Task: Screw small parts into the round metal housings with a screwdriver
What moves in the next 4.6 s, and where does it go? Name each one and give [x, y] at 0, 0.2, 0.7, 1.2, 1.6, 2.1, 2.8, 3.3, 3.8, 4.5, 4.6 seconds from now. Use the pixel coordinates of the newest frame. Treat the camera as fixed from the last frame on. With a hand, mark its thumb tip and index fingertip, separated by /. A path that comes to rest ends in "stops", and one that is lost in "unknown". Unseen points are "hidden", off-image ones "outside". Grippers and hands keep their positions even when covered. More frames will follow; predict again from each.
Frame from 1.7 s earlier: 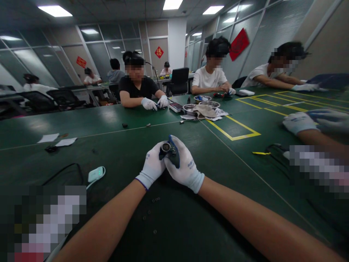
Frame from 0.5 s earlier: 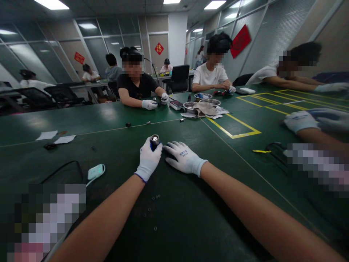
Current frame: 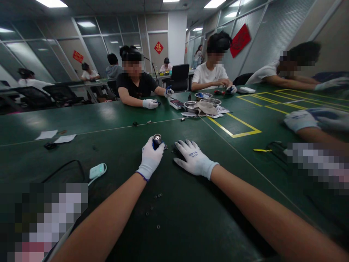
round black metal housing: [157, 140] [156, 140] [156, 140] [157, 141] [157, 141] [158, 141] [153, 140] [153, 139] [159, 141] [172, 143] [173, 146]
left hand: [162, 143]/[160, 139] [162, 143]/[160, 139] [162, 143]/[160, 140] [163, 144]/[161, 140] [163, 144]/[161, 141] [164, 145]/[162, 141] [160, 142]/[157, 137] [160, 141]/[157, 137] [164, 144]/[163, 140] [168, 155]/[165, 137] [167, 158]/[164, 139]
right hand: [173, 160]/[174, 144] [170, 162]/[170, 145] [166, 168]/[167, 149] [208, 142]/[215, 135] [223, 131]/[233, 124] [186, 145]/[190, 135] [162, 163]/[163, 143] [181, 151]/[187, 138] [219, 135]/[228, 126] [170, 147]/[170, 141] [171, 150]/[170, 143]

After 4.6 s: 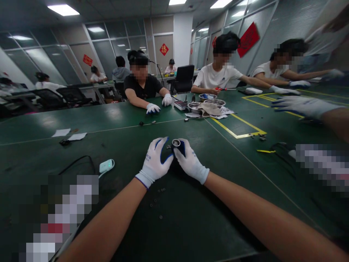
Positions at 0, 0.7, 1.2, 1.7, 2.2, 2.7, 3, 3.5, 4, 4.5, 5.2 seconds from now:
round black metal housing: [177, 145] [176, 155] [178, 156] [177, 156] [178, 150] [179, 151] [182, 149] [185, 145] [191, 142] [186, 147] [183, 151]
left hand: [171, 156]/[168, 138] [169, 165]/[175, 155] [170, 165]/[179, 158] [168, 162]/[172, 149] [168, 149]/[165, 148] [164, 147]/[165, 146] [166, 150]/[168, 145] [171, 152]/[175, 146] [171, 152]/[175, 146] [172, 149]/[175, 146] [182, 153]/[180, 151]
right hand: [174, 148]/[174, 142] [171, 160]/[171, 157] [170, 161]/[171, 159] [170, 162]/[173, 159] [173, 155]/[174, 152] [175, 157]/[176, 154] [177, 155]/[178, 152] [181, 149]/[181, 146] [185, 147]/[183, 143] [182, 152]/[180, 148] [176, 155]/[179, 154]

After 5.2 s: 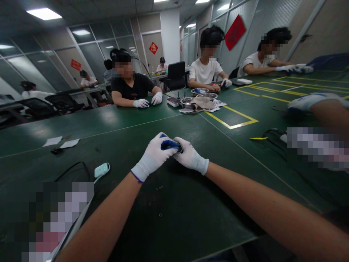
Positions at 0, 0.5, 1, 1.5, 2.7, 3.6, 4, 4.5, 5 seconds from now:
round black metal housing: [178, 147] [178, 147] [178, 148] [177, 148] [180, 145] [178, 148] [181, 142] stops
left hand: [177, 149]/[175, 148] [177, 149]/[176, 151] [176, 149]/[176, 150] [176, 149]/[176, 150] [175, 148]/[182, 142] [175, 150]/[176, 150] [169, 140]/[169, 140] [167, 144]/[170, 140] [168, 145]/[170, 143]
right hand: [172, 152]/[175, 150] [172, 152]/[173, 149] [172, 151]/[174, 150] [172, 152]/[174, 150] [171, 149]/[175, 147] [171, 152]/[175, 150] [170, 145]/[171, 144] [170, 143]/[172, 144] [168, 146]/[172, 147]

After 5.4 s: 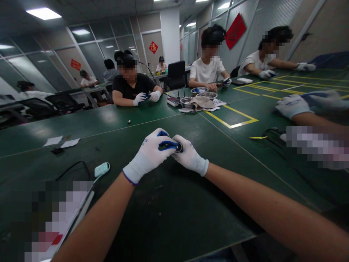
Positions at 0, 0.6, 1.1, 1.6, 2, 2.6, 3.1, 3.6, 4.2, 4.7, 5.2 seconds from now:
round black metal housing: [178, 147] [177, 151] [177, 148] [177, 146] [181, 139] [178, 140] [177, 143] [179, 144] [175, 146] [175, 147] [178, 140]
left hand: [175, 147]/[175, 147] [176, 152]/[176, 155] [174, 148]/[174, 148] [159, 149]/[161, 142] [160, 148]/[161, 146] [165, 139]/[166, 135] [174, 145]/[174, 142] [175, 144]/[175, 142] [174, 148]/[173, 146] [172, 147]/[172, 145] [157, 147]/[157, 141]
right hand: [169, 150]/[174, 149] [167, 155]/[171, 153] [168, 153]/[171, 151] [166, 148]/[169, 148] [172, 139]/[176, 138] [169, 143]/[173, 142] [170, 147]/[172, 143] [170, 149]/[170, 143] [168, 151]/[170, 147] [168, 152]/[171, 149] [171, 142]/[173, 138]

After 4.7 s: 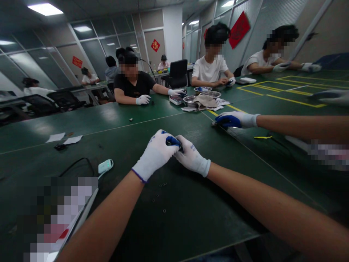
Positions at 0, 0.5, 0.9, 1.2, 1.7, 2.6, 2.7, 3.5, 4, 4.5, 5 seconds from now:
round black metal housing: [179, 146] [183, 138] [179, 143] [177, 142] [181, 141] [179, 142] [181, 141] [155, 129] [158, 125] [167, 130] [174, 127]
left hand: [176, 145]/[175, 143] [159, 145]/[160, 139] [163, 144]/[164, 142] [167, 137]/[167, 135] [176, 141]/[177, 137] [172, 137]/[172, 133] [170, 137]/[171, 132] [156, 132]/[153, 126] [158, 130]/[156, 123] [164, 129]/[164, 136] [168, 128]/[164, 128]
right hand: [172, 150]/[175, 147] [175, 140]/[176, 137] [169, 146]/[173, 141] [171, 145]/[173, 143] [173, 145]/[176, 144] [172, 146]/[175, 143] [173, 144]/[175, 140] [177, 140]/[178, 127] [179, 131]/[178, 134] [184, 128]/[183, 128] [177, 133]/[184, 121]

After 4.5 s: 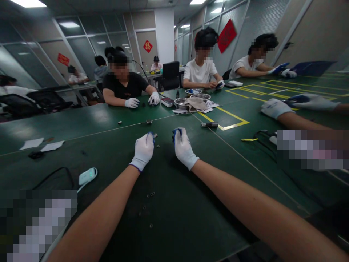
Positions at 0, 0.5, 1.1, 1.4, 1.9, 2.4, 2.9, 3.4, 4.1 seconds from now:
round black metal housing: [153, 137] [162, 133] [146, 122] [158, 117] stops
round black metal housing: [210, 125] [210, 125] [209, 125] [195, 127] [166, 140] [169, 142] [177, 137] [177, 135] [178, 134]
left hand: [153, 133]/[154, 141] [158, 132]/[155, 132] [141, 123]/[139, 121] [148, 128]/[146, 124] [161, 147]/[163, 133] [161, 150]/[165, 136] [154, 141]/[152, 136] [152, 138]/[148, 136] [150, 135]/[146, 133]
right hand: [174, 131]/[173, 132] [168, 137]/[175, 125] [205, 126]/[211, 121] [195, 131]/[193, 124] [166, 145]/[163, 134] [161, 145]/[166, 140] [167, 136]/[174, 136] [167, 136]/[173, 133] [171, 133]/[175, 135]

